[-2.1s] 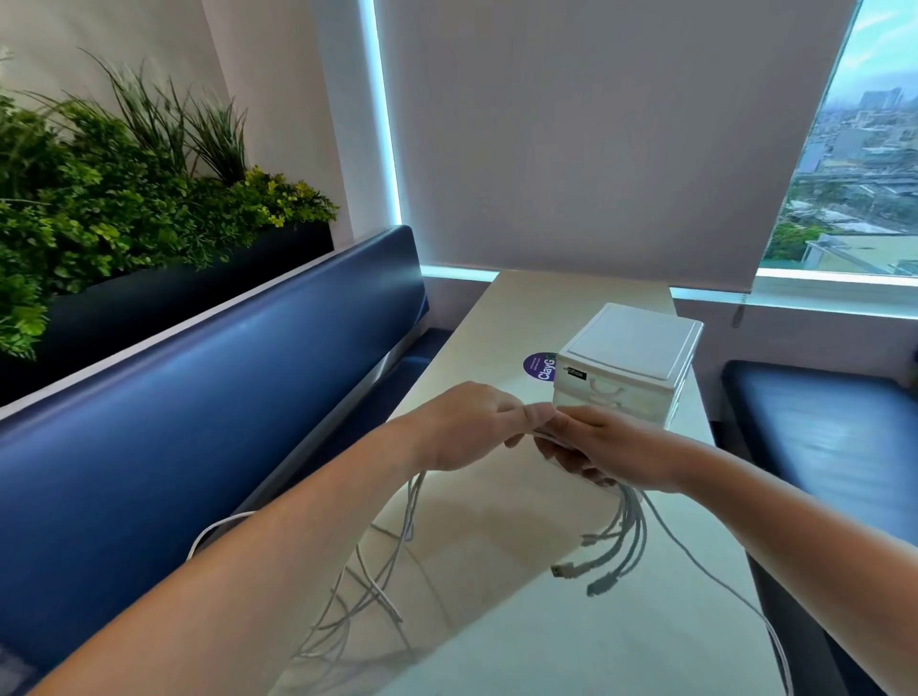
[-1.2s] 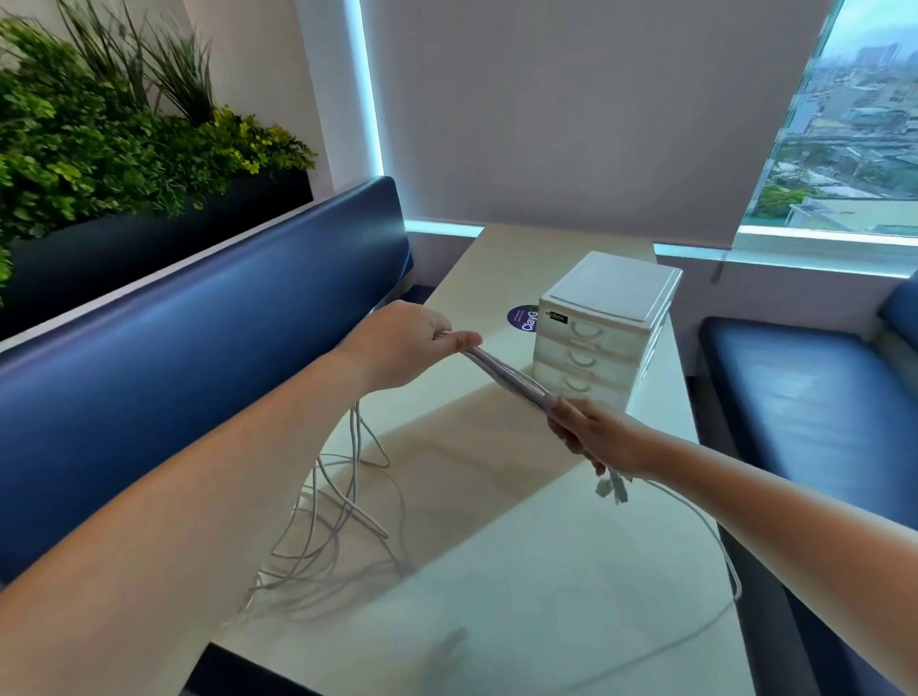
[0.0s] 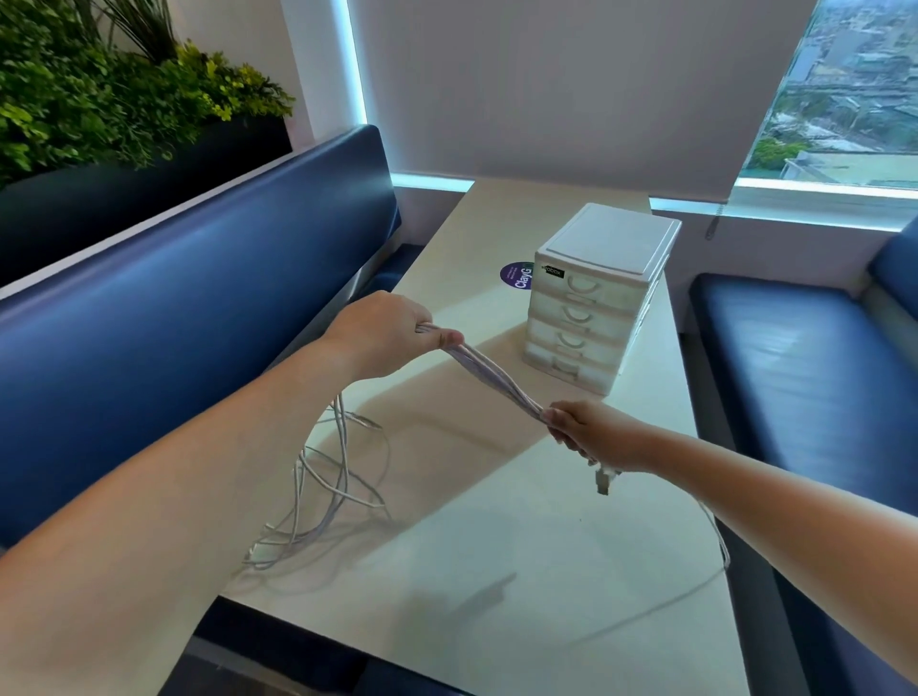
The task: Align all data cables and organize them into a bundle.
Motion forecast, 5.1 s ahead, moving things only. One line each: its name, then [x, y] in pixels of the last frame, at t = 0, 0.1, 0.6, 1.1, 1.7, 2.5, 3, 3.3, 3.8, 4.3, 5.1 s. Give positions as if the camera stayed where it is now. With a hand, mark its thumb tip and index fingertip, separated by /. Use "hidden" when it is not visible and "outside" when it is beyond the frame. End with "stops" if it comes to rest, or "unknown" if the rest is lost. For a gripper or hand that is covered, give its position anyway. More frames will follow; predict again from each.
bundle of white data cables: [488, 373] [496, 377] [470, 377] [475, 383] [475, 387] [452, 359] [492, 305] [343, 391] [306, 328] [246, 300] [233, 285]
left hand: [461, 326]/[402, 341] [473, 337]/[414, 350] [438, 334]/[379, 348] [441, 346]/[385, 358] [443, 352]/[385, 359] [450, 385]/[432, 323] [534, 313]/[470, 320] [482, 274]/[412, 286] [435, 195]/[358, 212] [351, 145]/[278, 181] [341, 109]/[263, 141]
right hand: [541, 410]/[561, 441] [544, 412]/[567, 442] [543, 424]/[558, 453] [542, 443]/[569, 441] [549, 447]/[566, 442] [548, 385]/[580, 400] [510, 349]/[532, 323] [538, 294]/[564, 326] [579, 308]/[605, 343] [630, 340]/[652, 373] [649, 364]/[677, 397]

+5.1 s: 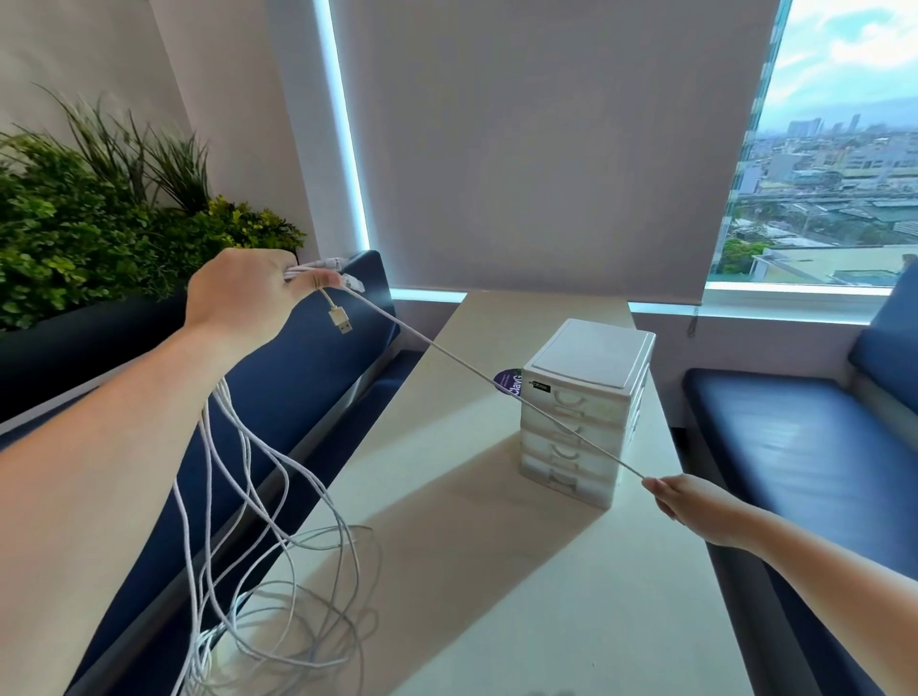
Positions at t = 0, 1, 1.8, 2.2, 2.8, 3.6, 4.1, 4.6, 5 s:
bundle of white data cables: [232, 423] [319, 482] [421, 397] [432, 424] [477, 403] [450, 327] [471, 347] [459, 372] [532, 419]
left hand: [340, 272]/[271, 297] [422, 356]/[423, 381] [410, 414]/[382, 431] [367, 407]/[335, 445] [469, 370]/[422, 398] [365, 383]/[335, 414] [341, 371]/[292, 397] [402, 315]/[370, 359] [439, 333]/[406, 363]
right hand: [642, 478]/[675, 513] [439, 401]/[437, 300] [534, 376]/[524, 390] [601, 445]/[592, 458] [489, 458]/[507, 340] [540, 304]/[546, 318] [626, 338]/[615, 342] [508, 432]/[520, 334] [433, 337]/[433, 348]

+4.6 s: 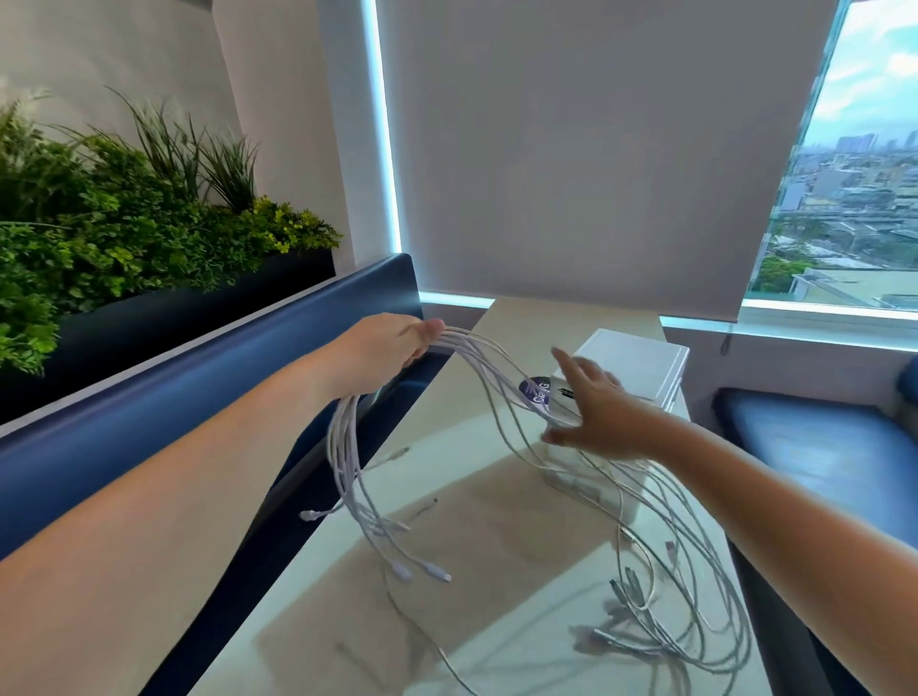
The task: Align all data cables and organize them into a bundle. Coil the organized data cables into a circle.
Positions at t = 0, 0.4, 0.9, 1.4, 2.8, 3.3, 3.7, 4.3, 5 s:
bundle of white data cables: [495, 373] [565, 423] [592, 386] [585, 544] [542, 477] [510, 531] [487, 475] [472, 464] [602, 474]
left hand: [442, 315]/[410, 355] [478, 334]/[444, 362] [414, 370]/[391, 414] [475, 388]/[445, 424] [486, 348]/[501, 388] [494, 320]/[511, 339] [523, 336]/[539, 351] [515, 346]/[528, 352] [492, 406]/[491, 417]
right hand: [538, 436]/[554, 340] [471, 338]/[470, 349] [559, 300]/[557, 305] [464, 411]/[467, 406] [492, 374]/[492, 378] [467, 459]/[482, 470] [469, 500]/[485, 504] [461, 501]/[472, 501] [496, 428]/[510, 437]

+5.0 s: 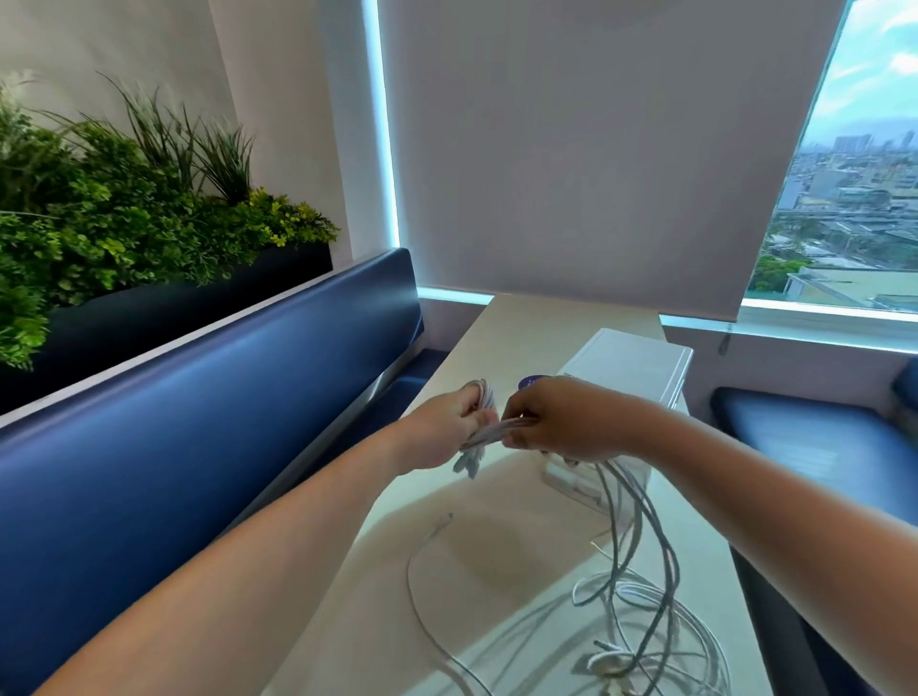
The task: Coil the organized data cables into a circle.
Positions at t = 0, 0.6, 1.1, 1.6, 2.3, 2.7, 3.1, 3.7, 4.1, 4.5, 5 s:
bundle of white data cables: [610, 481] [477, 446] [483, 425] [491, 437] [511, 445] [514, 457] [507, 451] [518, 441] [512, 435] [508, 416] [511, 402]
left hand: [496, 409]/[495, 420] [493, 419]/[502, 449] [498, 404]/[502, 444] [498, 399]/[482, 426] [482, 367]/[466, 403] [467, 365]/[469, 423] [489, 386]/[456, 431] [493, 379]/[467, 406] [501, 415]/[464, 434] [440, 319]/[446, 393] [464, 319]/[455, 373]
right hand: [501, 433]/[515, 441] [495, 427]/[508, 428] [490, 431]/[499, 392] [507, 394]/[535, 411] [507, 381]/[502, 423] [500, 368]/[503, 437] [493, 378]/[517, 414] [499, 404]/[497, 428] [518, 349]/[539, 367] [521, 373]/[521, 375] [512, 398]/[488, 410]

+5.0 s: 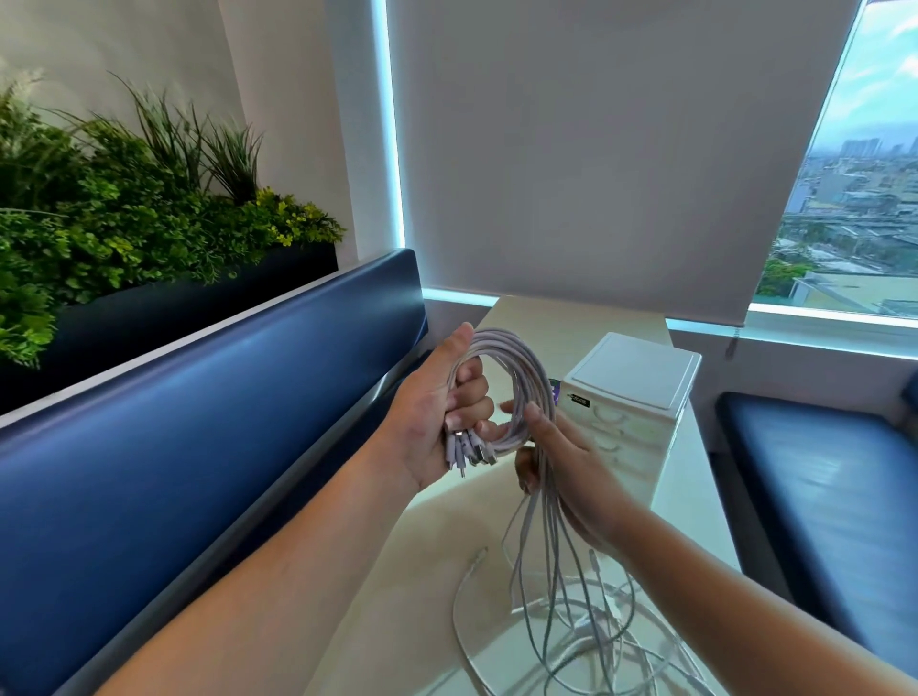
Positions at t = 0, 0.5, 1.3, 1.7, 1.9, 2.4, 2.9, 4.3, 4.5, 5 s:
bundle of white data cables: [522, 409] [520, 420] [522, 422] [508, 425] [522, 419] [511, 433] [511, 473] [522, 485] [523, 481] [521, 467]
left hand: [475, 324]/[466, 379] [462, 328]/[463, 386] [447, 318]/[456, 375] [440, 335]/[462, 386] [436, 343]/[469, 391] [465, 366]/[496, 411] [510, 403]/[500, 416] [518, 403]/[473, 443] [515, 413]/[486, 447] [504, 383]/[463, 425]
right hand: [522, 405]/[497, 416] [542, 379]/[510, 414] [534, 388]/[498, 405] [521, 411]/[491, 419] [494, 404]/[492, 414] [521, 412]/[523, 416] [517, 441]/[533, 437] [531, 435]/[553, 447] [540, 418]/[549, 429] [542, 410]/[546, 413]

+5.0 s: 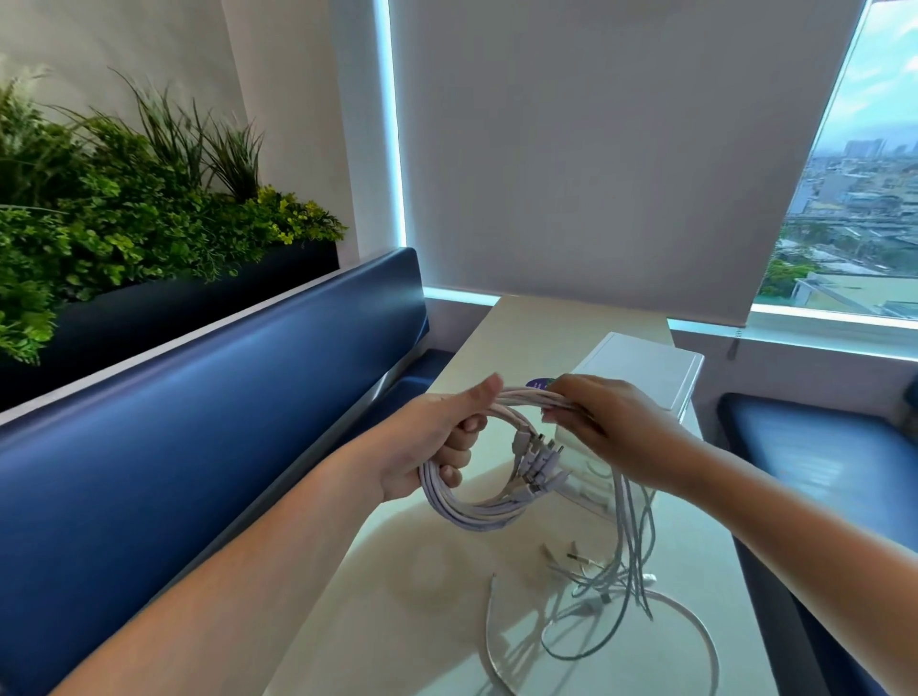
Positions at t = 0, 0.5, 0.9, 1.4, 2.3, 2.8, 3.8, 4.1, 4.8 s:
bundle of white data cables: [522, 468] [525, 477] [531, 482] [527, 484] [496, 419] [480, 393] [495, 423] [495, 447] [502, 428]
left hand: [505, 383]/[464, 425] [517, 406]/[477, 429] [534, 414]/[504, 437] [531, 416]/[502, 436] [474, 347]/[440, 377] [448, 318]/[418, 352] [470, 349]/[435, 376] [483, 368]/[459, 401] [469, 336]/[440, 390]
right hand: [544, 411]/[548, 413] [554, 424]/[553, 448] [551, 455]/[570, 444] [546, 442]/[568, 449] [571, 451]/[577, 434] [628, 417]/[629, 418] [531, 389]/[530, 374] [504, 406]/[481, 398] [526, 384]/[492, 342]

